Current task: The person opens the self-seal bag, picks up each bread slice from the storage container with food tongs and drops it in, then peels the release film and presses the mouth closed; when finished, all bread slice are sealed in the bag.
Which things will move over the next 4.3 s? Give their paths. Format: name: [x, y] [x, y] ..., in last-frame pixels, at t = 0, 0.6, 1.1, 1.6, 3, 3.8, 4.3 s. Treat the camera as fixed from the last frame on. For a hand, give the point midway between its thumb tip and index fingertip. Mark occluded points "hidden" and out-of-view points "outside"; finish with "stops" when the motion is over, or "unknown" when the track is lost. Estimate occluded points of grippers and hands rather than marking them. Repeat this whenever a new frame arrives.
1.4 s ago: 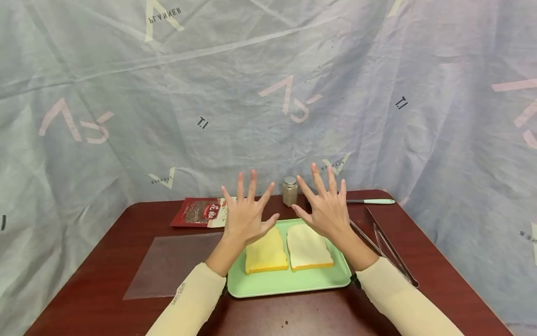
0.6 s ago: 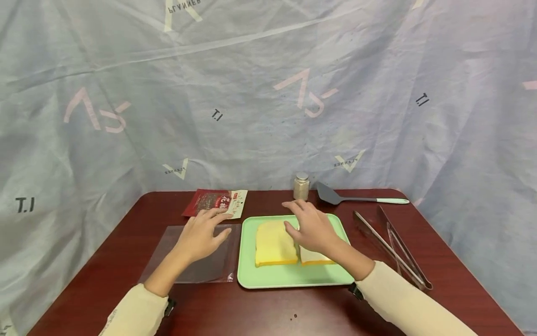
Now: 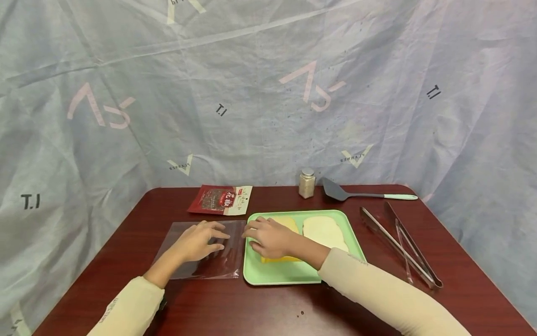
left hand: [229, 244] [233, 245] [232, 247] [233, 246] [222, 244] [217, 237] [212, 231]
right hand: [249, 240] [241, 256] stops

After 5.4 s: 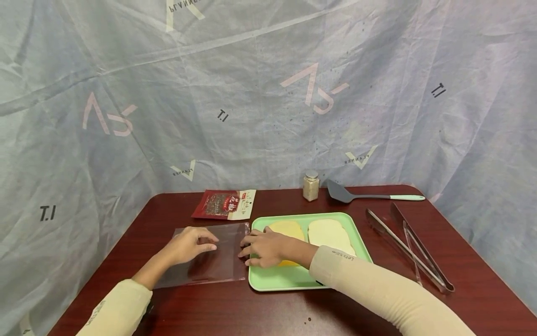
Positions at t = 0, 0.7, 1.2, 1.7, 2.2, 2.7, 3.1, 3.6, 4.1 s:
left hand: [218, 244] [189, 252] [187, 251] [188, 249] [193, 252] [198, 257] [197, 254] [196, 249] [195, 248]

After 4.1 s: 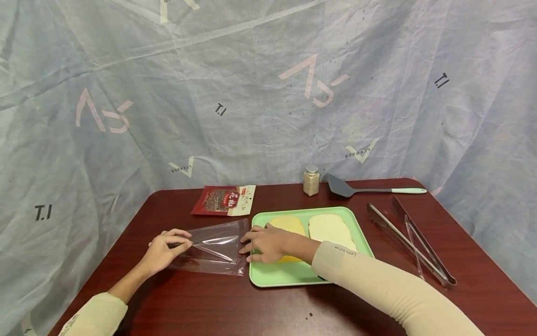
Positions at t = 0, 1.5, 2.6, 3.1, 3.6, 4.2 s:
clear plastic self-seal bag: [208, 248] [207, 249] [208, 244] [206, 242] [205, 243] [201, 238]
left hand: [194, 245] [235, 253] [222, 243] [224, 243] [225, 241] [224, 235]
right hand: [245, 258] [245, 257] [245, 257] [246, 255] [241, 245] [238, 248]

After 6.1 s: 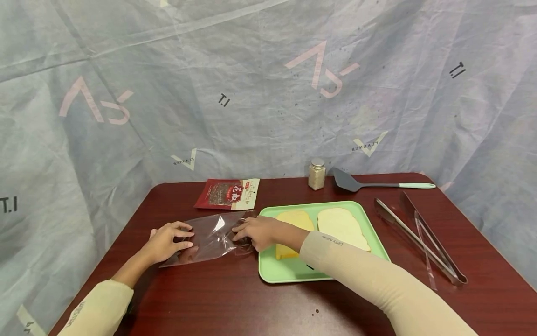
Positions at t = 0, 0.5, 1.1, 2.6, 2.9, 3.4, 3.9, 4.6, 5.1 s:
left hand: [196, 240] [206, 239] [204, 237] [210, 229] [210, 232] [212, 232] [204, 229] [214, 229] [220, 231]
right hand: [247, 240] [248, 240] [249, 241] [250, 239] [250, 240] [249, 240] [249, 239] [239, 239] [234, 233]

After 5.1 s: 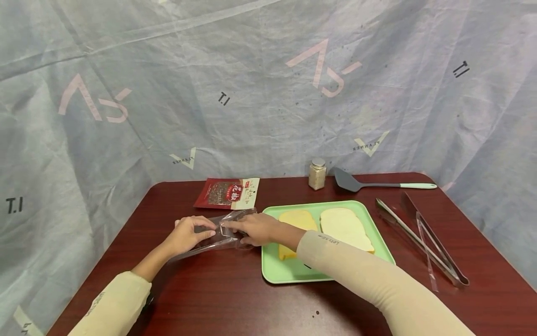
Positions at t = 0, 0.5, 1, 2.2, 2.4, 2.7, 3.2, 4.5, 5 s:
right hand: [234, 234] [240, 239] [241, 244] [243, 243] [243, 239] [245, 240] [248, 246] [245, 234] [244, 233]

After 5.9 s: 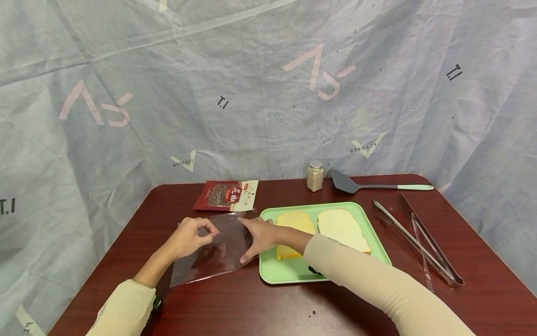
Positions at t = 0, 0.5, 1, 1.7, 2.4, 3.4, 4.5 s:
left hand: [219, 236] [231, 238] [230, 236] [229, 237] [226, 237] stops
right hand: [240, 237] [238, 240] [237, 244] [238, 244] [238, 242] [240, 239] [251, 236]

